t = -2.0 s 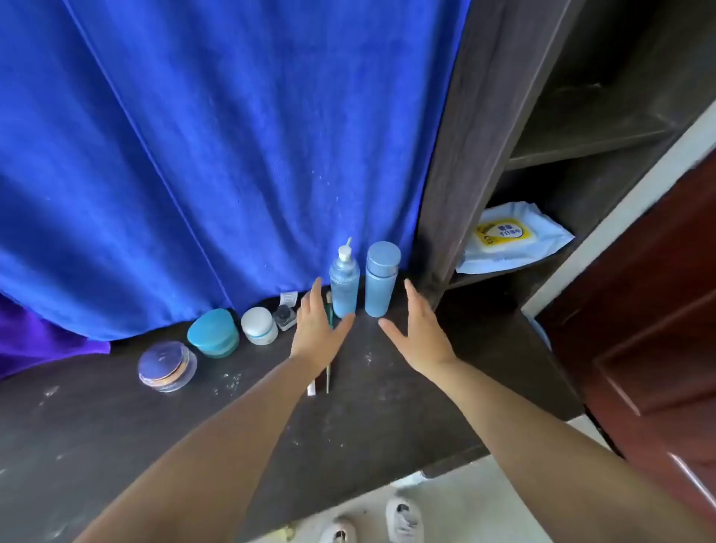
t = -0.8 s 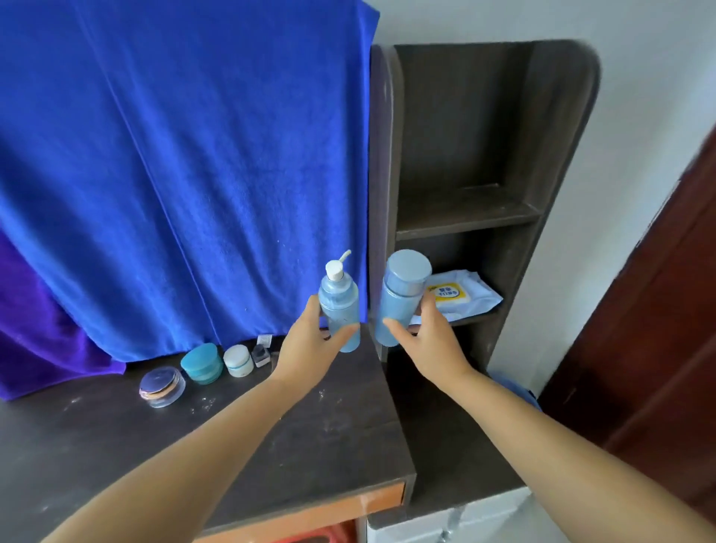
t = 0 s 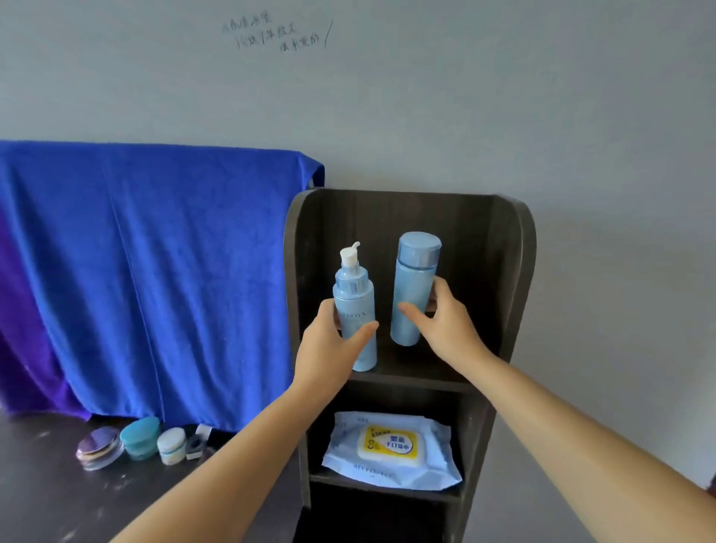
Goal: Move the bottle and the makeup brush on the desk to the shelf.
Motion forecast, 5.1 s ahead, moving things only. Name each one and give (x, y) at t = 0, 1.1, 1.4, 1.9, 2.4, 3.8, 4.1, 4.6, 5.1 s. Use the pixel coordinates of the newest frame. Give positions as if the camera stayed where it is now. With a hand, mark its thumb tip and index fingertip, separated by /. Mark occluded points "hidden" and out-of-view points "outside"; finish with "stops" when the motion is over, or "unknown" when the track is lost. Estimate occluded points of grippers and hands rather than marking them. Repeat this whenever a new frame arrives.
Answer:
light blue pump bottle: (355, 313) (326, 297) stops
light blue capped bottle: (414, 289) (351, 283) (345, 280) stops
white-handled pink makeup brush: (172, 498) (172, 498) (172, 498) (172, 498) (172, 498) (162, 492) (184, 455) (332, 374) (357, 342)
green makeup brush: (194, 498) (194, 498) (194, 498) (194, 498) (194, 498) (204, 488) (214, 450) (371, 373) (382, 353)
left hand: (374, 320)/(352, 307) (331, 342)/(323, 289) (325, 343)/(319, 291) (290, 373)/(270, 330) (97, 541)/(88, 491) (154, 502)/(149, 512) (178, 461)/(173, 476) (324, 380)/(323, 387) (350, 342)/(346, 339)
right hand: (399, 302)/(418, 272) (350, 304)/(358, 278) (344, 303)/(351, 280) (337, 336)/(334, 318) (174, 505)/(185, 480) (196, 492)/(204, 499) (213, 462)/(214, 471) (373, 384)/(377, 394) (380, 348)/(386, 338)

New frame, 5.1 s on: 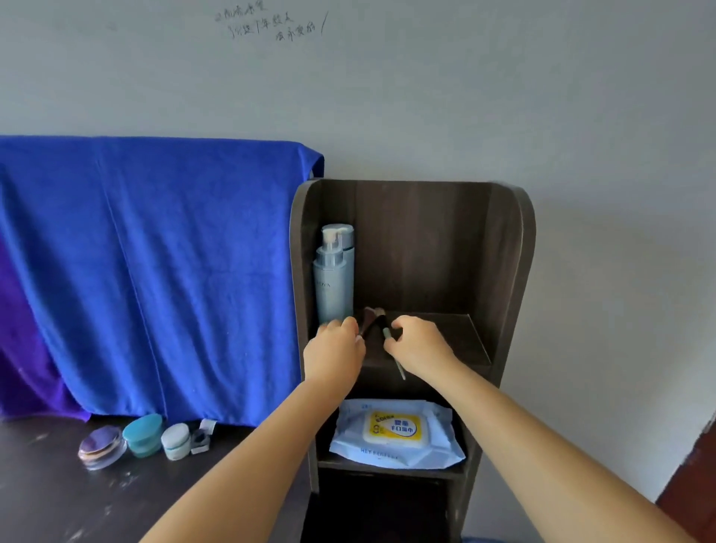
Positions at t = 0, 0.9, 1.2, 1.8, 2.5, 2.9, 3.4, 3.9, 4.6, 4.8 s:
white-handled pink makeup brush: (362, 329) (347, 332) (340, 342) stops
green makeup brush: (388, 338) (356, 338) (348, 349) stops
small white jar: (177, 441) (177, 441) (177, 441) (177, 441) (177, 439) (183, 444) (186, 423) (334, 354) (395, 313) (394, 304)
small glass bottle with black cap: (199, 441) (199, 441) (199, 441) (199, 441) (200, 440) (211, 446) (225, 433) (391, 363) (419, 322) (410, 312)
left hand: (356, 329)/(351, 326) (341, 351)/(337, 341) (319, 343)/(316, 325) (98, 441)/(102, 420) (180, 452)/(166, 434) (188, 444)/(172, 436) (190, 437)/(181, 411) (337, 387)/(322, 331) (398, 320)/(380, 303) (381, 315)/(380, 294)
right hand: (385, 334)/(390, 324) (364, 326)/(358, 314) (364, 316)/(361, 295) (159, 422)/(158, 414) (196, 450)/(207, 429) (202, 453)/(215, 440) (210, 443)/(231, 425) (378, 375)/(400, 346) (416, 323)/(420, 320) (413, 314)/(415, 304)

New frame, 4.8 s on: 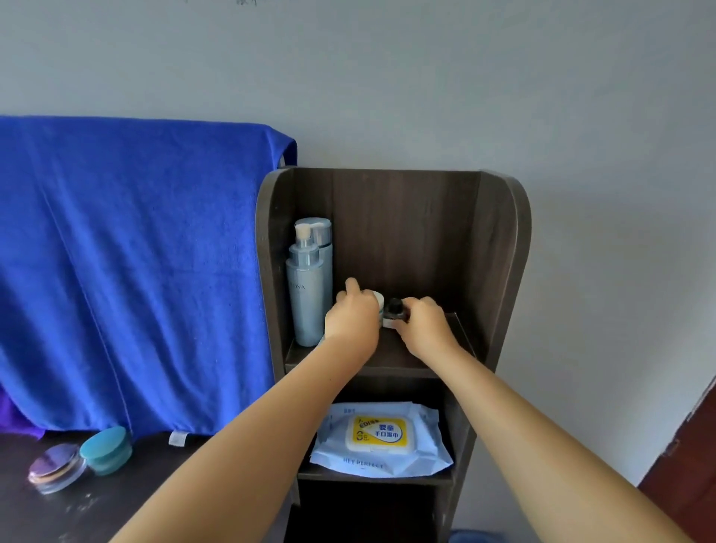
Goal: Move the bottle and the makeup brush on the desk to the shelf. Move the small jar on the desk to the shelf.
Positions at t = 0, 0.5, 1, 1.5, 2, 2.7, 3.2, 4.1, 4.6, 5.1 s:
jar with rose-gold lid: (57, 468) (57, 468) (57, 468) (57, 468) (66, 462) (67, 452) (336, 358) (382, 332) (376, 333) (376, 333)
teal jar: (106, 450) (106, 450) (106, 450) (106, 450) (107, 449) (123, 443) (420, 364) (420, 324) (426, 326) (426, 326)
left hand: (363, 317)/(362, 294) (371, 320)/(365, 295) (26, 465)/(30, 441) (27, 499)/(17, 477) (74, 459)/(54, 444) (75, 476)/(65, 411) (359, 383)/(338, 317) (395, 341)/(372, 303) (364, 468)/(368, 437) (348, 524)/(357, 473)
right hand: (398, 315)/(399, 303) (388, 303)/(396, 277) (91, 446)/(101, 418) (84, 477)/(123, 433) (86, 469)/(114, 426) (84, 472)/(136, 404) (391, 372)/(438, 318) (405, 331)/(434, 292) (407, 430)/(400, 421) (373, 450)/(370, 419)

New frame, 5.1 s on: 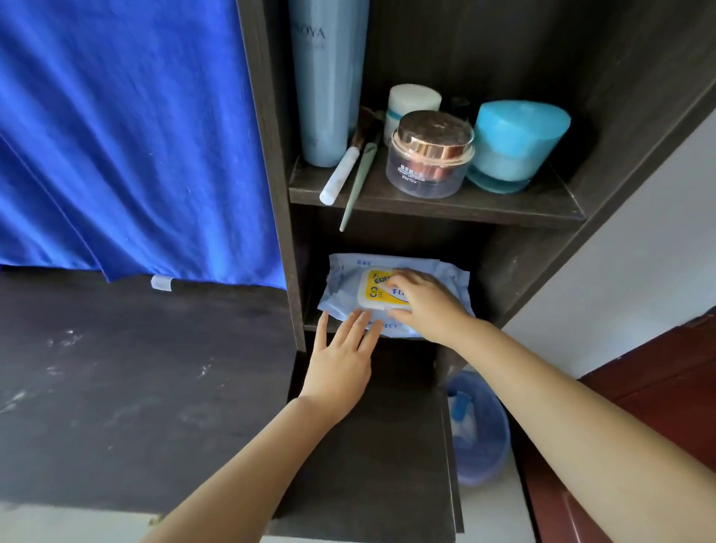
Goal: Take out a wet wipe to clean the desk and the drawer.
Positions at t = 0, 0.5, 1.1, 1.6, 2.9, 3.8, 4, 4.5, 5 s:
blue wet wipe pack: (392, 294) (393, 307) (393, 326) (400, 321) stops
white wet wipe: hidden hidden hidden hidden hidden hidden (397, 308) (397, 302) (414, 289)
left hand: (358, 372)/(370, 328) (362, 364)/(373, 323) (348, 351)/(366, 345) (381, 346)/(379, 347) (366, 295)/(362, 310) (384, 314)/(376, 308) (395, 326)/(379, 301) (389, 314)/(378, 302) (381, 301)/(374, 300)
right hand: (390, 307)/(388, 276) (388, 314)/(387, 295) (407, 276)/(397, 278) (441, 281)/(442, 272) (401, 306)/(406, 314) (404, 314)/(414, 322) (404, 312)/(420, 318) (404, 303)/(403, 311) (427, 258)/(426, 267)

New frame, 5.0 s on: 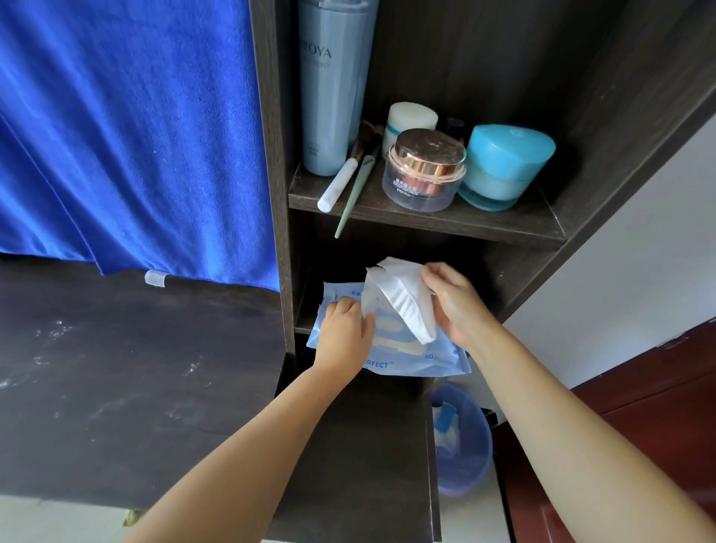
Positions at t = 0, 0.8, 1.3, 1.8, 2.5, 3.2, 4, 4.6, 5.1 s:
blue wet wipe pack: (389, 334) (400, 322) (400, 322) (400, 322) (400, 322) (400, 322) (400, 322) hidden hidden
white wet wipe: (403, 298) (272, 373) (13, 493) (93, 421) (84, 417) (105, 402) (169, 338) (42, 347) (139, 421)
left hand: (370, 308)/(364, 307) (240, 359)/(260, 366) outside (31, 419)/(46, 430) outside (21, 415)/(24, 395) (37, 413)/(42, 391) outside outside
right hand: (417, 269)/(415, 277) (293, 347)/(281, 358) (55, 441)/(42, 459) (131, 387)/(125, 389) (45, 446)/(73, 412) (72, 421)/(87, 382) (144, 348)/(149, 317) (3, 352)/(33, 319) (110, 414)/(164, 395)

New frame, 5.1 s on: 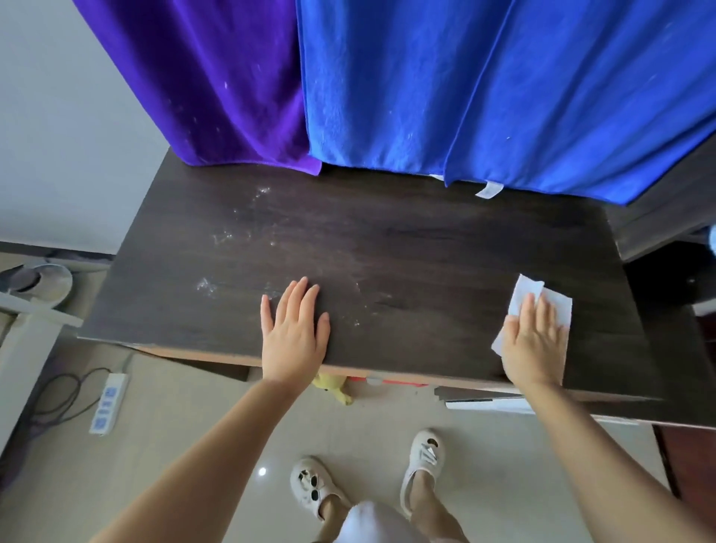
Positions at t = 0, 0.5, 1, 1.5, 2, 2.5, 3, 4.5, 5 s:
white wet wipe: (535, 322) (349, 324) (317, 305) (449, 286) (317, 256) (397, 217) (421, 229) (158, 239) (258, 271)
left hand: (322, 310)/(312, 290) (271, 308)/(264, 286) (242, 309)/(238, 288) (255, 300)/(249, 286) (260, 290)/(251, 279) (270, 284)/(259, 274) (211, 278)/(207, 269) (71, 248)/(106, 246) (55, 260)/(108, 257)
right hand: (515, 317)/(531, 301) (325, 331)/(329, 308) (287, 307)/(302, 273) (427, 285)/(441, 265) (300, 262)/(295, 234) (380, 212)/(393, 190) (404, 222)/(420, 207) (134, 249)/(133, 217) (235, 271)/(253, 242)

